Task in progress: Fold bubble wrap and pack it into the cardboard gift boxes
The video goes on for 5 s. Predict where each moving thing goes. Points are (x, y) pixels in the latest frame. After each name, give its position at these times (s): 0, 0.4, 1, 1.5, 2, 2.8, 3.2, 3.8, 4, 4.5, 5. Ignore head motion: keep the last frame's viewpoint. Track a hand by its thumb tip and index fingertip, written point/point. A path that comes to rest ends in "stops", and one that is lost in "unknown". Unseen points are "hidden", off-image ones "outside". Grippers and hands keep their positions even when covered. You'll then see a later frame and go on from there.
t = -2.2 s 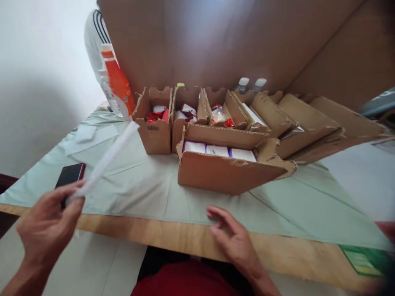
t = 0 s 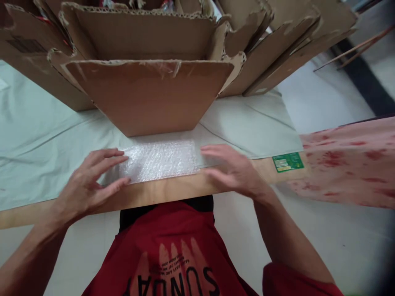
clear bubble wrap sheet: (159, 160) (157, 159) (169, 165) (172, 189) (164, 172) (171, 173) (167, 175) (168, 172) (163, 169) (164, 171) (172, 180)
left hand: (127, 175)/(128, 157) (132, 178)/(129, 155) (140, 160)/(140, 158) (123, 152)/(123, 154) (152, 173)/(154, 151) (163, 193)/(168, 169) (140, 211)/(157, 198) (135, 175)/(130, 155) (147, 180)/(151, 170) (137, 168)/(130, 155) (135, 178)/(122, 156)
right hand: (208, 162)/(203, 149) (199, 154)/(193, 156) (207, 152)/(204, 152) (221, 128)/(217, 127) (176, 163)/(168, 152) (204, 199)/(203, 179) (206, 196)/(193, 188) (200, 159)/(202, 146) (176, 182)/(168, 174) (191, 164)/(193, 151) (205, 165)/(202, 145)

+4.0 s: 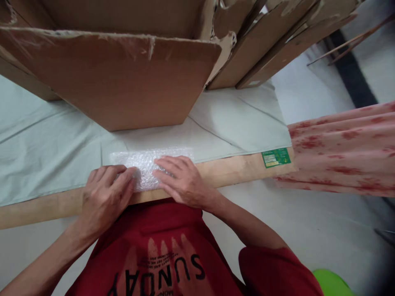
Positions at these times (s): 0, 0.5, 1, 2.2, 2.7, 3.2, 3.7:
clear bubble wrap sheet: (148, 168) (149, 170) (157, 180) (142, 61) (133, 38) (138, 51) outside
wide cardboard box with purple-and-white packs: (127, 66) (127, 66) (127, 66) (127, 66) (127, 66) (133, 67) (51, 16)
left hand: (131, 180)/(136, 170) (120, 167)/(112, 153) (116, 179)/(102, 155) (93, 30)/(76, 29) unknown
right hand: (163, 181)/(154, 173) (179, 161)/(182, 148) (193, 163)/(190, 142) (202, 55)/(194, 64) (189, 25)/(164, 48) (188, 95)/(194, 66) (191, 80)/(193, 43)

